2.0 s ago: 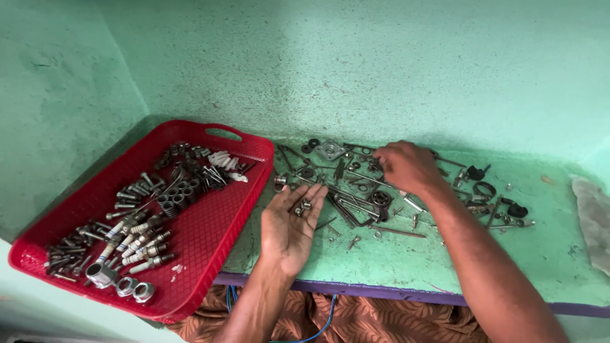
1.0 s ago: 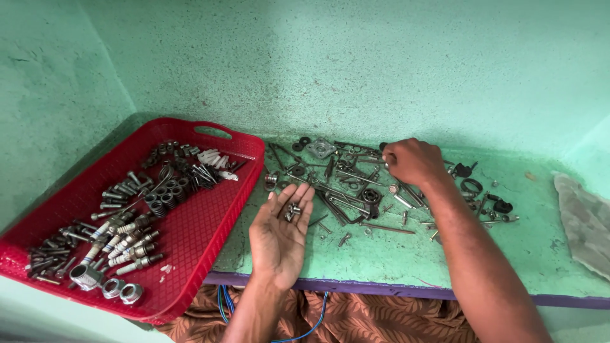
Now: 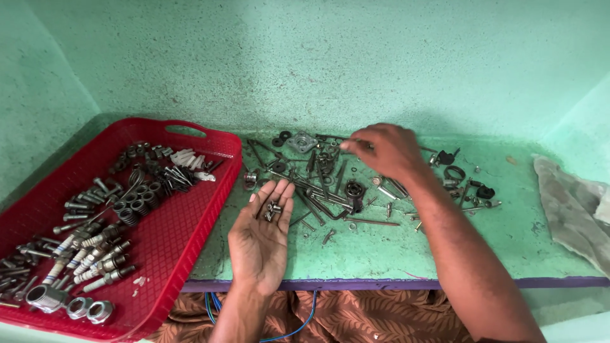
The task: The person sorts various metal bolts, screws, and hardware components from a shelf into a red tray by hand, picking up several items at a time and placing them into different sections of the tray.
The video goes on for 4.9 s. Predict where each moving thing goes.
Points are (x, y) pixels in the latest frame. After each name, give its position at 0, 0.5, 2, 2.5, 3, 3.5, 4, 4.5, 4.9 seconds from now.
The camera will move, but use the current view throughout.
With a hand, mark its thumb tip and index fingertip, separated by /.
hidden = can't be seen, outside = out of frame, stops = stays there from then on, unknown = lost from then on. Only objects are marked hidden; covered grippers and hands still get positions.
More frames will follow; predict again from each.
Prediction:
handful of small bolts and screws: (272, 211) (274, 211) (332, 220) (335, 217) (337, 219) (337, 219) (337, 220) (361, 212) (372, 216)
left hand: (251, 197)/(273, 185) (255, 196)/(275, 185) (316, 203)/(335, 196) (319, 201)/(338, 194) (321, 201)/(339, 194) (320, 203)/(339, 195) (321, 204)/(341, 195) (349, 191)/(366, 191) (345, 191)/(376, 195)
right hand: (342, 151)/(351, 142) (389, 129)/(396, 129) (390, 187)/(383, 180) (448, 183)/(449, 177) (455, 180)/(466, 181) (457, 163)/(471, 169) (452, 171)/(438, 164) (409, 171)/(411, 165) (401, 167)/(402, 163)

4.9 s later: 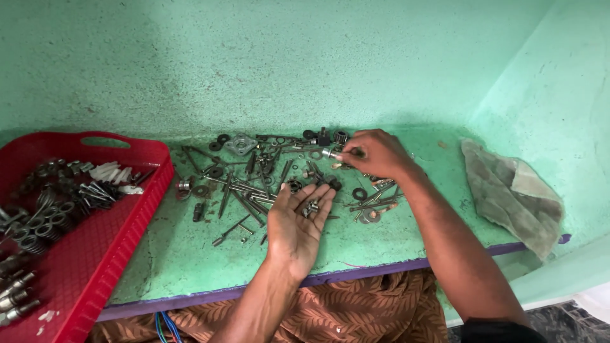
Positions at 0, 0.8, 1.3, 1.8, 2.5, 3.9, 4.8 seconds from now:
handful of small bolts and screws: (311, 208) (300, 207) (299, 205) (284, 187) (235, 209) (223, 215) (187, 211)
silver cylindrical fitting: (333, 153) (317, 157) stops
left hand: (281, 185)/(314, 186) (268, 187)/(302, 184) (273, 185)/(302, 183) (259, 163)/(288, 165) (202, 194)/(234, 188) (181, 199)/(224, 189) (147, 203)/(187, 187)
right hand: (340, 157)/(341, 154) (383, 112)/(389, 124) (374, 150)/(380, 141) (389, 137)/(400, 133) (377, 181)/(370, 171) (350, 186)/(344, 172) (329, 186)/(319, 176)

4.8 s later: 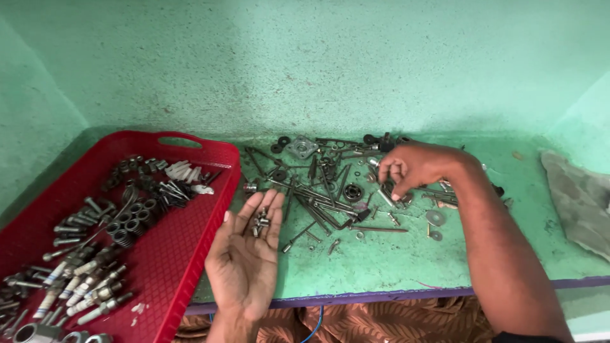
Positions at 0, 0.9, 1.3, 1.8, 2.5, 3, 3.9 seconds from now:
handful of small bolts and screws: (260, 223) (261, 223) (260, 222) (259, 225) (259, 224) (274, 230) (273, 222)
silver cylindrical fitting: (374, 163) (381, 164) (415, 171) stops
left hand: (225, 214)/(260, 197) (230, 214)/(260, 198) (230, 214)/(259, 198) (229, 215)/(257, 199) (228, 216)/(257, 199) (242, 212)/(278, 204) (268, 225)/(275, 200)
right hand: (395, 200)/(382, 187) (385, 160)/(375, 159) (407, 152)/(398, 153) (388, 149)/(379, 144) (393, 158)/(391, 154) (352, 158)/(352, 155) (388, 134)/(387, 134)

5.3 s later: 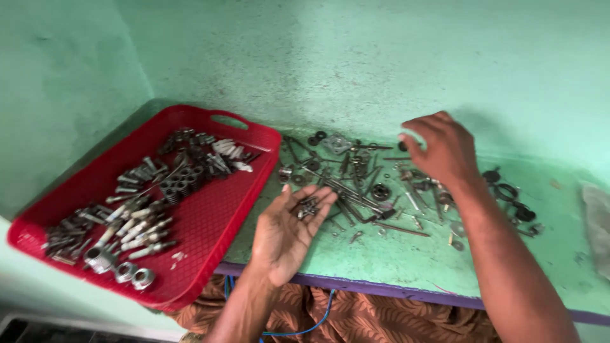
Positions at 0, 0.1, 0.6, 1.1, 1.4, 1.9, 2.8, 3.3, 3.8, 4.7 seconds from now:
handful of small bolts and screws: (306, 208) (304, 206) (306, 205) (307, 204) (306, 204) (305, 204) (300, 203) (295, 204) stops
small bunch of dark screws: hidden hidden hidden hidden hidden (432, 157) (407, 173) (406, 177) (399, 181) (395, 184)
left hand: (285, 185)/(312, 188) (284, 185)/(310, 188) (285, 185)/(312, 186) (287, 187)/(312, 185) (286, 187)/(310, 185) (285, 188)/(308, 184) (282, 188)/(302, 181) (277, 190)/(298, 183) stops
right hand: (403, 137)/(404, 128) (437, 133)/(436, 130) (427, 168)/(434, 150) (456, 141)/(462, 129) (440, 143)/(448, 128) (414, 172)/(413, 166) (396, 192)/(389, 181) (398, 195)/(394, 186) (384, 202)/(375, 193) (380, 216)/(370, 202)

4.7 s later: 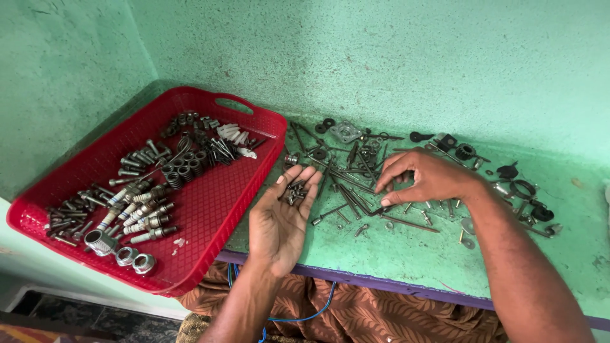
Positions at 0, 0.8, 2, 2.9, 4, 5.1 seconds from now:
handful of small bolts and screws: (295, 192) (294, 194) (293, 196) (273, 311) (237, 332) hidden
small bunch of dark screws: (404, 177) (414, 175) (408, 178) (275, 174) (205, 175) (141, 170)
left hand: (279, 178)/(300, 169) (278, 178)/(299, 169) (276, 180)/(296, 172) (262, 303)/(275, 285) (220, 303)/(243, 300) (69, 187)/(110, 206)
right hand: (387, 210)/(377, 195) (405, 194)/(398, 187) (401, 197)/(394, 190) (265, 192)/(252, 180) (200, 192)/(196, 183) (104, 202)/(92, 183)

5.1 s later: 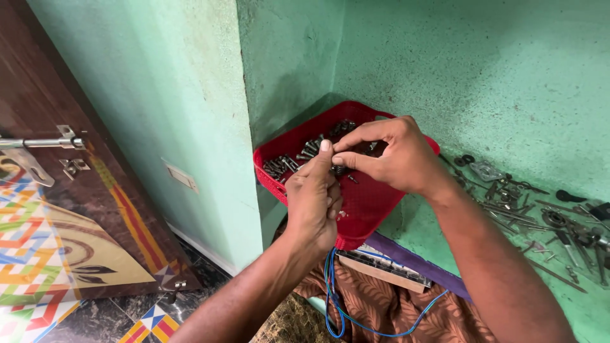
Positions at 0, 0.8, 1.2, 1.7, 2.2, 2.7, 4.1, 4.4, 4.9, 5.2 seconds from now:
handful of small bolts and screws: hidden (289, 208) (303, 211) (329, 183) (335, 177) (340, 178) (330, 172) (331, 173) (324, 171) (324, 171)
left hand: (323, 144)/(335, 166) (281, 183)/(291, 180) (288, 184)/(304, 181) (280, 153)/(329, 152) (288, 147)/(333, 147) (300, 148)/(336, 148) (290, 146)/(320, 144) (288, 145)/(319, 145) (283, 147)/(314, 142) (285, 145)/(314, 141)
right hand: (338, 161)/(336, 146) (352, 182)/(354, 174) (347, 184)/(352, 175) (355, 156)/(355, 147) (349, 179)/(331, 167) (355, 176)/(342, 166) (363, 157)/(353, 146) (351, 169)/(335, 159) (369, 153)/(367, 148) (364, 174)/(361, 168)

